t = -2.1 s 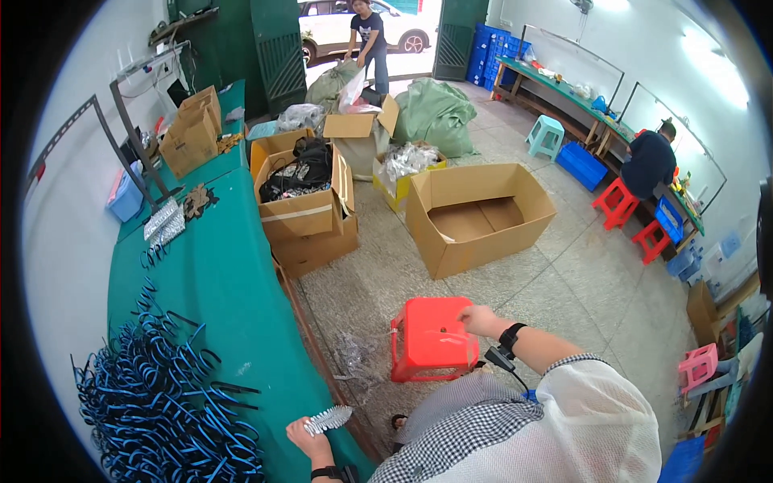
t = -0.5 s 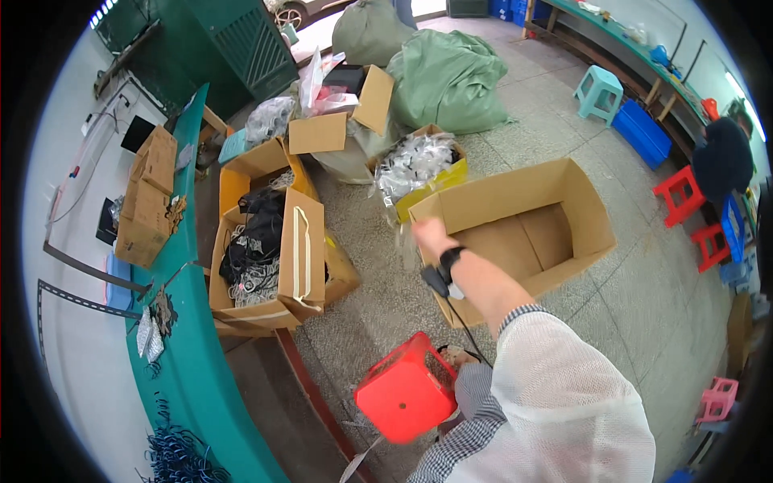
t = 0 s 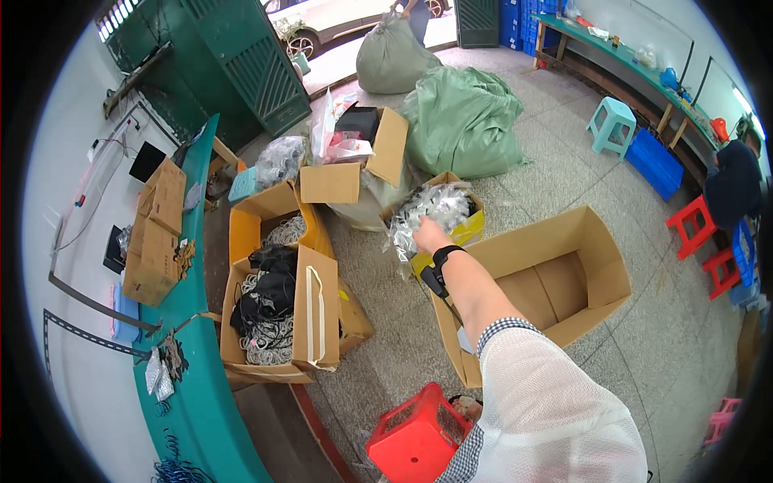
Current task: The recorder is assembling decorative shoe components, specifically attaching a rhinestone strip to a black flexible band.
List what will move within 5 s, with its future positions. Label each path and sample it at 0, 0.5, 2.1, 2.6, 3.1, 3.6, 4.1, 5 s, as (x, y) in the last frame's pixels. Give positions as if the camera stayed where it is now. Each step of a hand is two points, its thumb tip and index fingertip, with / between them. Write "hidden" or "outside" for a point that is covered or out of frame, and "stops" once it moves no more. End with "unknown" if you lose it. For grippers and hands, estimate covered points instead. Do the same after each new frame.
right hand: (414, 232)/(423, 216) (378, 380)/(373, 375) unknown

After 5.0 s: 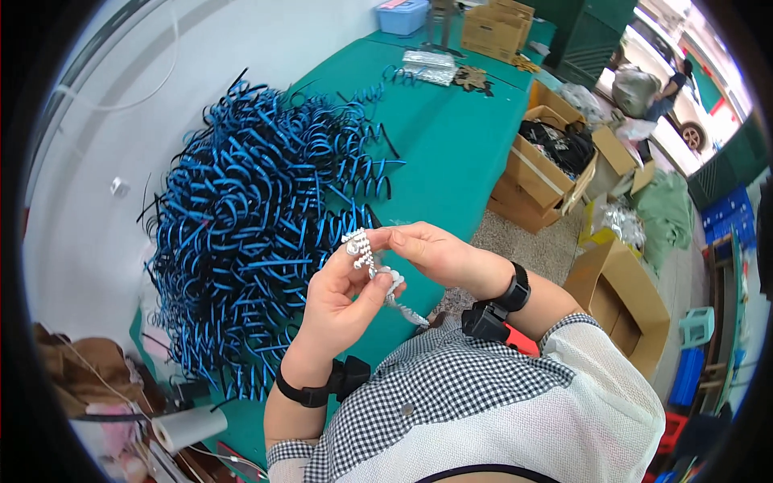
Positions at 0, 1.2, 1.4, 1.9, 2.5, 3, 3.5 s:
silver rhinestone strip: (377, 268) (395, 238) (396, 223) (394, 215) (390, 239) (421, 222) (407, 232)
left hand: (382, 273)/(380, 231) (379, 246)/(374, 214) (385, 234)/(368, 197) (386, 216)/(357, 182) (373, 237)/(368, 222) (368, 246)/(374, 240) (371, 312)/(370, 308)
right hand: (388, 242)/(359, 251) (419, 237)/(415, 243) (417, 224)/(413, 233) (403, 206)/(408, 221) (397, 234)/(400, 246) (400, 196)/(399, 202) (381, 201)/(381, 205)

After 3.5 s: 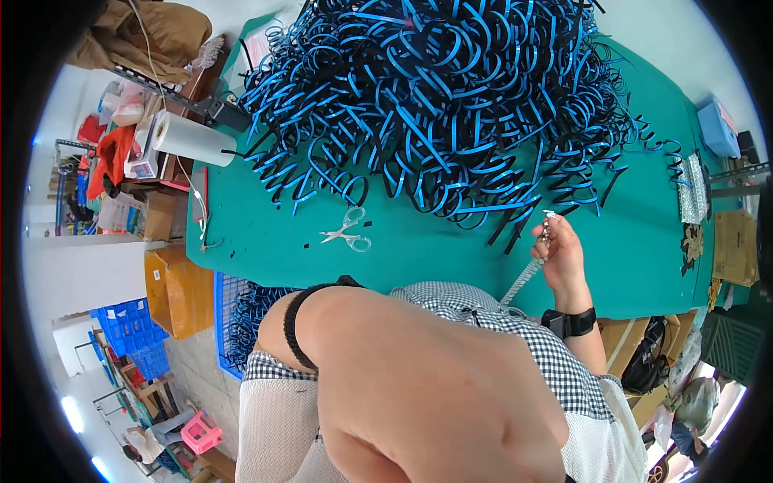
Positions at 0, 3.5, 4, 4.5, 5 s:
silver rhinestone strip: (531, 266) hidden (645, 307) (594, 272) (587, 235)
small scissors: (347, 232) (344, 247) (359, 244) stops
left hand: outside/(429, 450) (344, 242)/(338, 231) (432, 234)/(431, 220) (546, 189)/(541, 175) (544, 180)/(536, 174)

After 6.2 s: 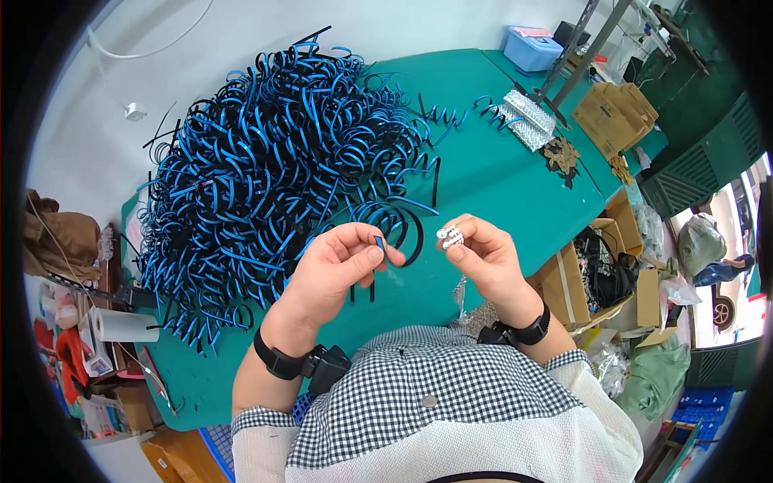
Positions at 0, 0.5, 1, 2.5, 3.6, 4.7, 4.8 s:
silver rhinestone strip: (458, 272) (465, 291) (456, 249) (452, 271) (456, 253) (464, 247) (467, 247)
black coiled band: (394, 234) (403, 220) (370, 190) (378, 201) (366, 177) (374, 176) (378, 176)
left hand: (383, 253)/(389, 246) (395, 240)/(394, 229) (398, 239)/(389, 214) (384, 243)/(393, 228) (395, 233)/(398, 218) (413, 228)/(415, 216) (414, 231)/(414, 216)
right hand: (446, 256)/(441, 247) (441, 248)/(439, 237) (414, 237)/(414, 223) (422, 242)/(421, 235) (418, 236)/(426, 225) (438, 235)/(446, 229) (438, 237)/(449, 232)

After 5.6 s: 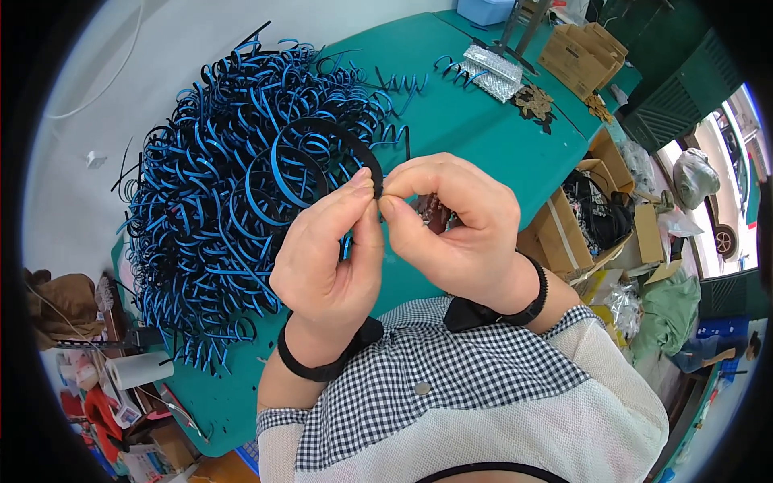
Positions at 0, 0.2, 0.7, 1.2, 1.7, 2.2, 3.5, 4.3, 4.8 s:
silver rhinestone strip: (432, 214) (430, 208) (429, 208) (472, 230) (501, 193) (508, 191) (524, 202) (497, 247) (542, 226)
black coiled band: (316, 163) (324, 163) (354, 159) (331, 184) (385, 214) (405, 265) (528, 241) (381, 264) (365, 260)
blue backing film strip: hidden hidden (379, 201) (416, 169) (455, 159) (462, 164) (512, 148) (445, 222) (487, 225)
left hand: (370, 203)/(364, 189) (376, 204)/(372, 190) (335, 190)/(333, 170) (248, 197)/(266, 185) (383, 268)/(392, 263) (347, 252)/(362, 251) (424, 221)/(428, 214) (406, 250)/(396, 237) (366, 240)/(364, 232)
right hand: (394, 207)/(398, 196) (401, 201)/(406, 196) (403, 211)/(409, 205) (479, 160)/(479, 164) (513, 85)/(515, 88) (542, 76)/(542, 79) (524, 91)/(519, 97) (447, 151)/(436, 153) (573, 165)/(571, 148)

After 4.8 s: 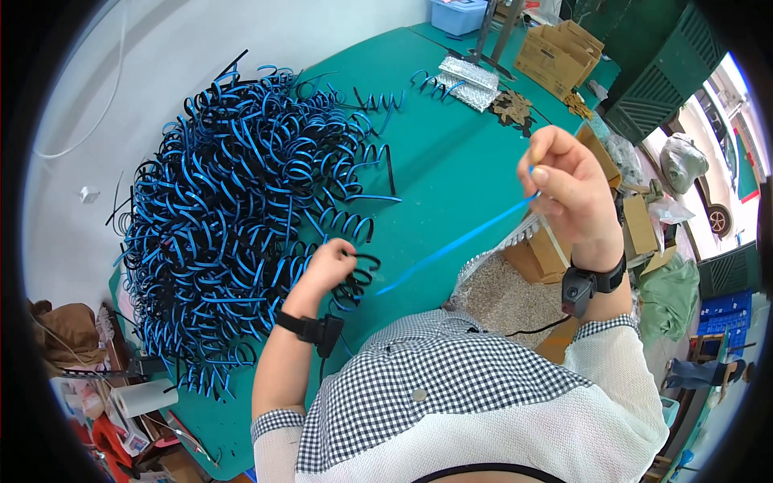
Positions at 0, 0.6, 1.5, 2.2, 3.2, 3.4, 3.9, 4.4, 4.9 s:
silver rhinestone strip: (513, 238) (548, 249) (561, 249) (537, 244) (508, 227) (518, 237) (541, 236) (570, 278) (573, 323)
black coiled band: (354, 280) (281, 232) (246, 173) (304, 100) (433, 162) (404, 159) (263, 122) (230, 150) (266, 132)
blue backing film strip: (459, 242) (456, 211) (476, 194) (419, 187) (450, 174) (456, 173) (517, 194) (550, 251) (585, 291)
left hand: (353, 261)/(352, 253) (253, 210)/(253, 201) (219, 167)/(205, 166) (270, 92)/(261, 84) (391, 121)/(398, 105) (377, 112)/(381, 93) (252, 105)/(250, 96) (230, 134)/(224, 127) (269, 122)/(263, 109)
right hand: (540, 174)/(537, 157) (604, 197)/(607, 187) (618, 204)/(621, 198) (558, 217)/(557, 212) (458, 180)/(450, 179) (472, 182)/(465, 186) (542, 203)/(536, 206) (619, 257)/(613, 258) (617, 303)/(610, 306)

